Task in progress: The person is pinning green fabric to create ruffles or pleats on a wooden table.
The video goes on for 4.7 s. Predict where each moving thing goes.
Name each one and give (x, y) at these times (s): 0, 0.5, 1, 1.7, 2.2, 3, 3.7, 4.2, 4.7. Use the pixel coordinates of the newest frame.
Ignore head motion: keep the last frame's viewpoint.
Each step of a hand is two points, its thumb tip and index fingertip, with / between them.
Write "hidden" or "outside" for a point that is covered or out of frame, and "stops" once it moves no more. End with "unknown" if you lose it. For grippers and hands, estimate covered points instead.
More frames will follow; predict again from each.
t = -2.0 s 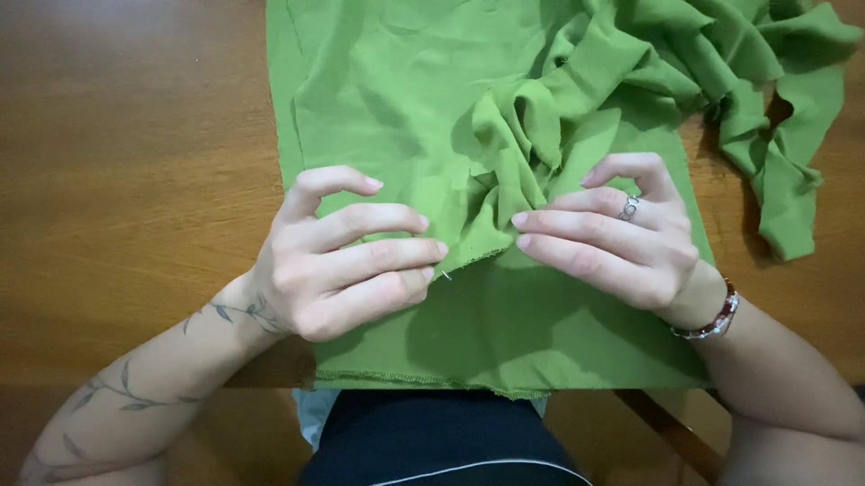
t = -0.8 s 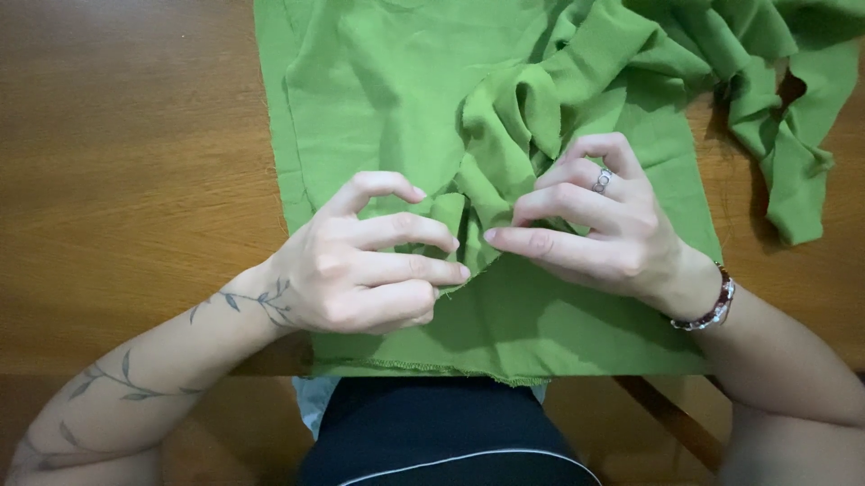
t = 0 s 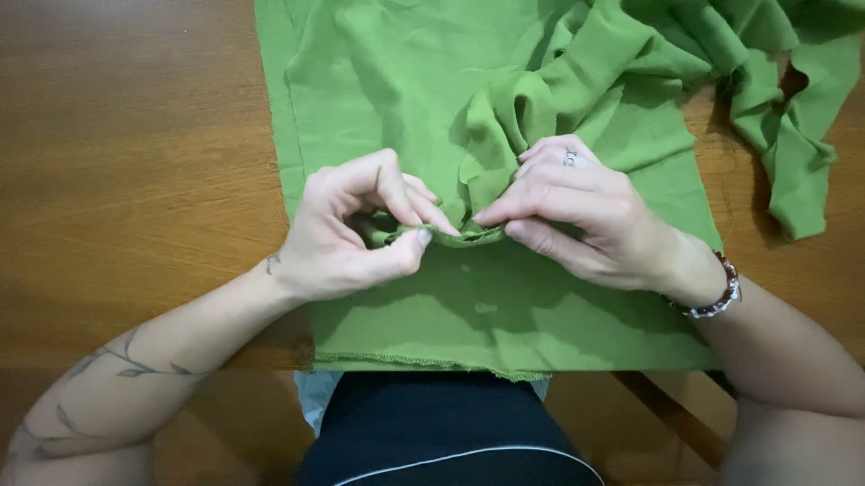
long green fabric ruffle strip: (547, 101) (544, 104) (538, 106) (538, 106) (534, 107) stops
left hand: (428, 234)/(410, 230) (435, 238)/(417, 235) (438, 243)/(420, 240) (443, 262)/(421, 271) (508, 266)/(479, 233) (466, 225)/(465, 220) (461, 230)/(474, 230) (455, 241)/(479, 233) (457, 236)/(485, 232)
right hand: (506, 232)/(486, 220) (464, 268)/(473, 218) (474, 239)/(476, 227) (483, 240)/(489, 233) (481, 250)/(499, 234) (490, 215)/(504, 227) (499, 230)/(505, 224) (511, 217)/(522, 226) (510, 220)/(524, 229)

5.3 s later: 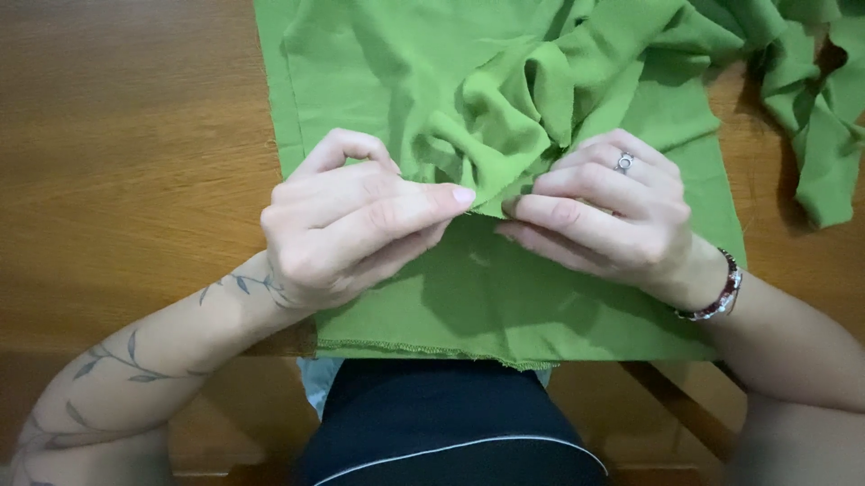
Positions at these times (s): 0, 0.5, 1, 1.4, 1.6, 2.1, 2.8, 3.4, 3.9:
large green fabric panel: (430, 70) (426, 73) (427, 75) (428, 76) (427, 79) (429, 81) (428, 88) stops
left hand: (448, 203)/(463, 194) (451, 207)/(467, 205) (465, 212)/(471, 189) (461, 213)/(466, 195) (461, 207)/(470, 190) (464, 205)/(470, 190) (452, 196)/(451, 218) (483, 245)/(487, 200) (470, 225)/(470, 203)
right hand: (495, 221)/(516, 202) (514, 194)/(522, 188) (527, 194)/(545, 194) (529, 191)/(548, 195) (526, 191)/(547, 198) (528, 183)/(529, 177) (517, 208)/(513, 207) (516, 201)/(517, 210) (536, 227)/(535, 195)

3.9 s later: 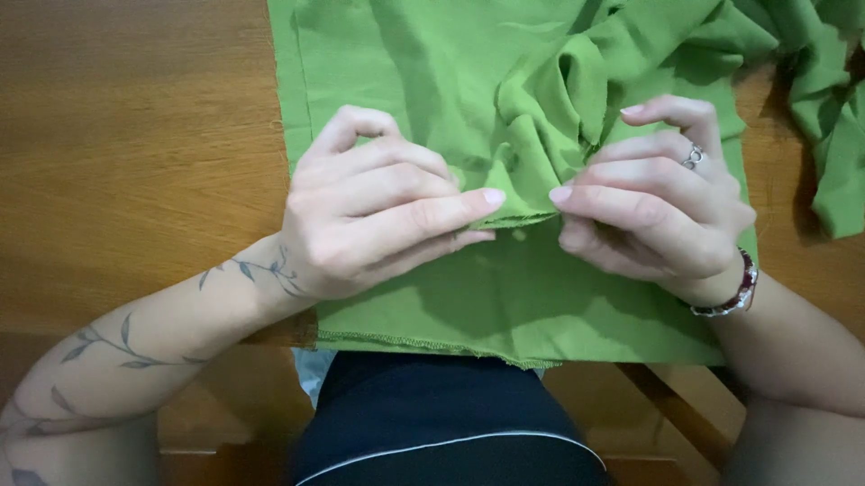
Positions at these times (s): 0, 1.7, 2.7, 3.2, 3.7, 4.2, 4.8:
large green fabric panel: (451, 76) (550, 5) (587, 27) (561, 40) (471, 32) (455, 67) (480, 23)
long green fabric ruffle strip: (574, 84) outside (654, 0) (626, 35) (496, 71) (539, 199) (596, 128)
left hand: (492, 221)/(495, 198) (445, 125)/(424, 63) (559, 126)/(510, 144) (567, 132)/outside (242, 110)/(171, 101) (287, 274)/(272, 204) (574, 218)/(542, 144)
right hand: (558, 226)/(559, 191) outside unknown

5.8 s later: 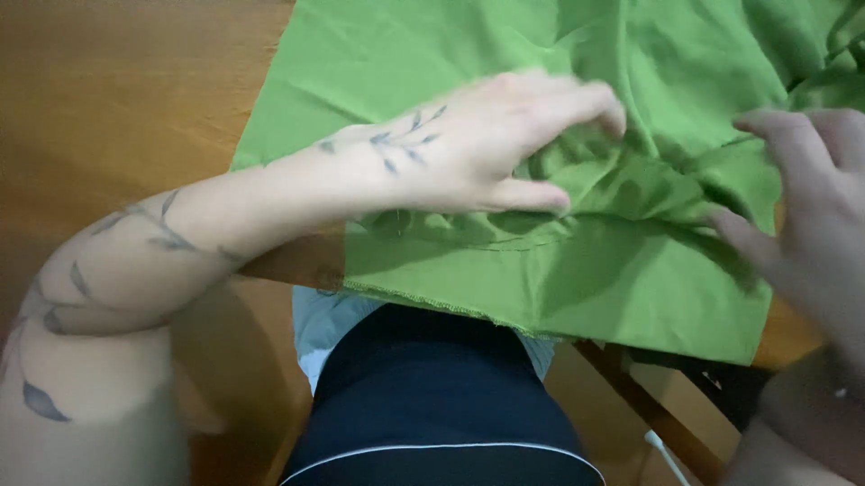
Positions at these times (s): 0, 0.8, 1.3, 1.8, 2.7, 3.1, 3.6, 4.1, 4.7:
large green fabric panel: (541, 47) (380, 149) (382, 152) (385, 156) (402, 154) (444, 144) (442, 139) (441, 120) (438, 111)
long green fabric ruffle strip: (635, 186) (394, 259) (393, 252) (400, 251) (403, 248) (432, 231) (437, 222) (437, 206) (430, 184)
left hand: (572, 209)/(610, 141) (316, 274)/(339, 276) (322, 260)/(347, 279) (334, 254)/(359, 272) (345, 270)/(360, 273) (378, 291)/(386, 259) (405, 284)/(398, 237) (409, 234)/(414, 224) (404, 215)/(408, 211)
right hand: (709, 215)/(747, 123) (436, 292)/(421, 272) (417, 286)/(409, 274) (409, 278)/(416, 281) (401, 299)/(402, 282) (415, 278)/(427, 271) (437, 255)/(445, 255) (439, 234)/(453, 237) (421, 220)/(433, 211)

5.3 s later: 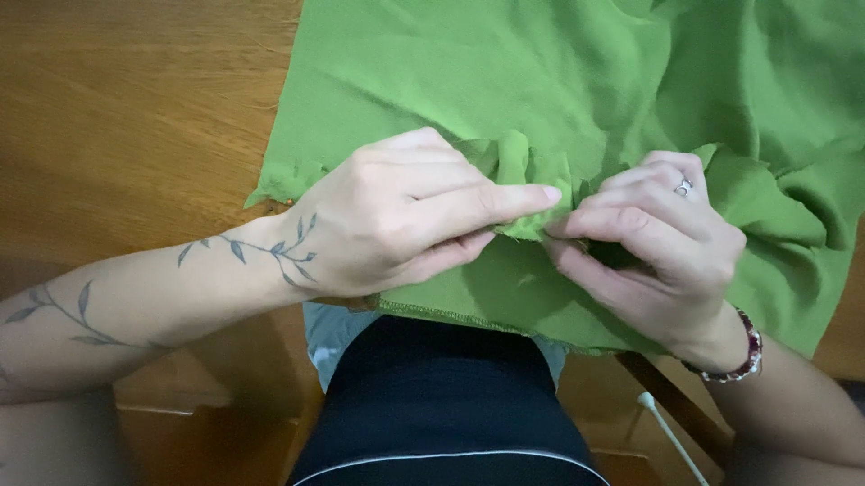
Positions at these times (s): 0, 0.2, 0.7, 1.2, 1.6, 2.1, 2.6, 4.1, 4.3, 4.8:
large green fabric panel: (568, 74) (571, 75) (617, 97) (747, 270) (801, 362) (712, 329) (723, 319) (782, 427) (787, 440) (746, 369)
long green fabric ruffle strip: (554, 182) (559, 183) (602, 220) (659, 423) outside outside outside outside outside outside
left hand: (501, 213)/(547, 192) (503, 215)/(546, 201) (595, 261)/(627, 251) (634, 476)/(635, 476) outside outside outside outside outside (622, 485)/outside
right hand: (541, 219)/(562, 229) (549, 215)/(562, 226) (568, 255)/(597, 261) (624, 416)/(646, 447) (773, 395)/(780, 393) unknown

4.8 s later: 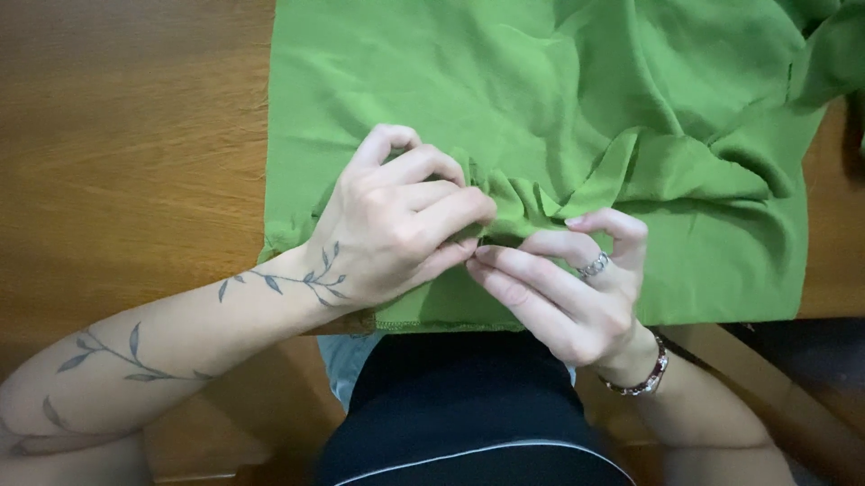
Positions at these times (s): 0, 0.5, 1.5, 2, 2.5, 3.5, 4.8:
large green fabric panel: (524, 81) (527, 83) (530, 88) (557, 85) (584, 47) (568, 70) (575, 71)
long green fabric ruffle strip: (595, 184) (596, 179) (601, 177) (590, 202) (603, 165) (574, 158) (576, 180)
left hand: (485, 212)/(474, 217) (482, 209)/(462, 214) (496, 214)/(480, 216) (513, 205)/(510, 203) (509, 178)/(508, 172) (518, 185)/(502, 190) (515, 192)/(499, 214)
right hand: (479, 254)/(477, 263) (486, 247)/(486, 255) (489, 248)/(520, 234) (555, 251)/(597, 209) (606, 186)/(605, 186) (542, 200)/(561, 194) (598, 210)/(600, 197)

